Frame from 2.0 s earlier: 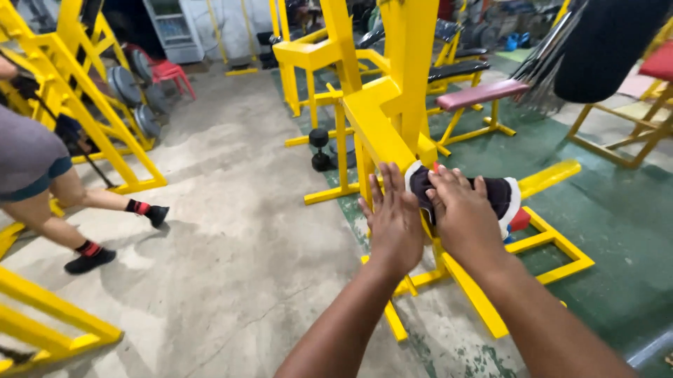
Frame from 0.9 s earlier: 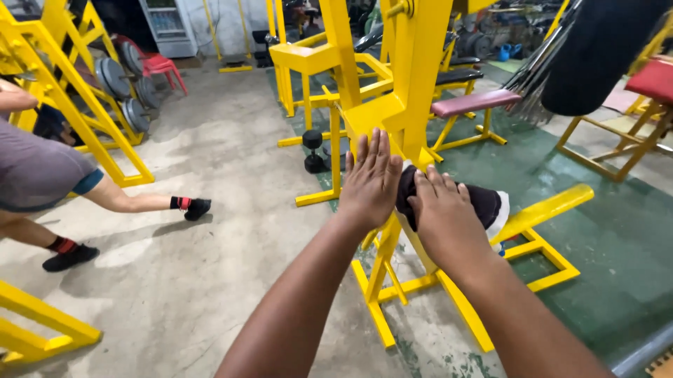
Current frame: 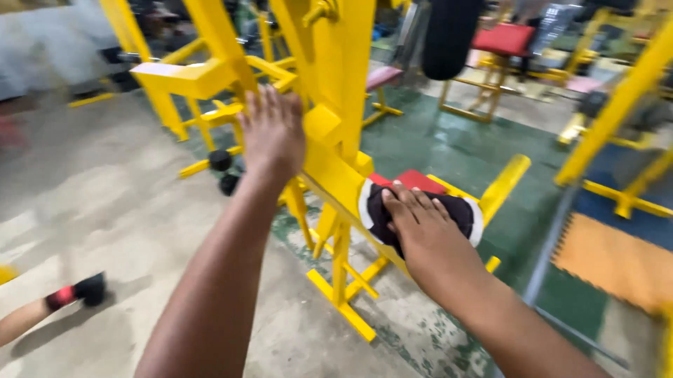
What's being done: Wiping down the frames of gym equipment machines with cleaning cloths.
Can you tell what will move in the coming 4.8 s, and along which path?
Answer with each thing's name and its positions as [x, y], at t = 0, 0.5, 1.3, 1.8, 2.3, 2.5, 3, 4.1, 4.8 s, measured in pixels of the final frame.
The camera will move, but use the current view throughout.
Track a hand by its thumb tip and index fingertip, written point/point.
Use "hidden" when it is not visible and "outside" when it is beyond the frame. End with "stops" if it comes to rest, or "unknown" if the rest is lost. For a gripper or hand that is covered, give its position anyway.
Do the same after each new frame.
dark purple cloth with white edging: [421, 217] [391, 201] [356, 199] [328, 164] [315, 152] [320, 149] [325, 144] [351, 201] [341, 175]
left hand: [296, 118]/[277, 95] [284, 109]/[297, 120] [270, 107]/[287, 108] [274, 110]/[301, 120] [279, 114]/[298, 123] [276, 113]/[297, 122] [280, 116]/[297, 121] [292, 126]/[299, 121] [286, 118]/[301, 127]
right hand: [390, 229]/[386, 195] [355, 214]/[356, 176] [328, 233]/[310, 197] [295, 185]/[286, 149] [300, 160]/[330, 142] [305, 145]/[337, 170] [314, 152]/[346, 166] [318, 243]/[319, 206] [310, 189]/[307, 145]

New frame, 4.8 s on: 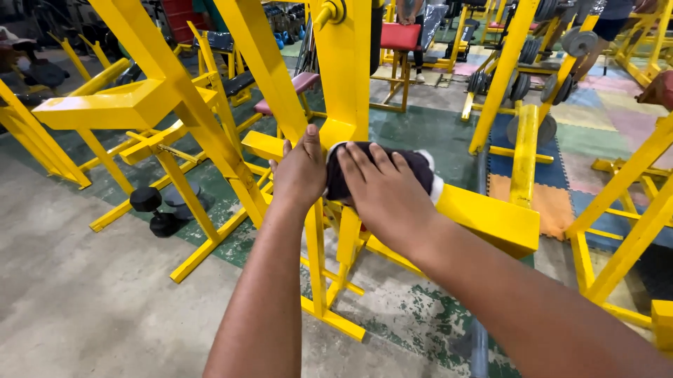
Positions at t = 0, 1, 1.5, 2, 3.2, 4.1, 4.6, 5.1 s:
dark purple cloth with white edging: [383, 173] [405, 197] [435, 184] [391, 166] [345, 153] outside [325, 85] [343, 36]
left hand: [312, 125]/[311, 135] [313, 134]/[308, 125] [308, 127]/[310, 125] [316, 126]/[320, 123] [295, 94]/[310, 85] [374, 130]/[337, 89] [351, 137]/[356, 124] [380, 153]/[326, 90]
right hand: [351, 195]/[339, 150] [409, 228]/[409, 169] [417, 229]/[401, 178] [358, 195]/[363, 147] [340, 155]/[348, 134] [323, 37]/[289, 7] [335, 113]/[328, 82] [326, 64]/[305, 51]

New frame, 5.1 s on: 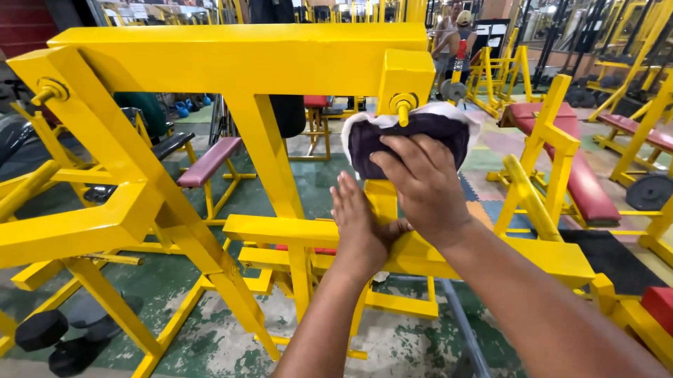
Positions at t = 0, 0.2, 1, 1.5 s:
dark purple cloth with white edging: [410, 140] [396, 164] [364, 196] [337, 207]
left hand: [420, 230]/[346, 176] [418, 239]/[340, 176] [387, 241]/[311, 190] [307, 201]/[320, 194]
right hand: [389, 164]/[369, 154] [394, 182]/[371, 175] [378, 218]/[358, 204] [380, 188]/[379, 173]

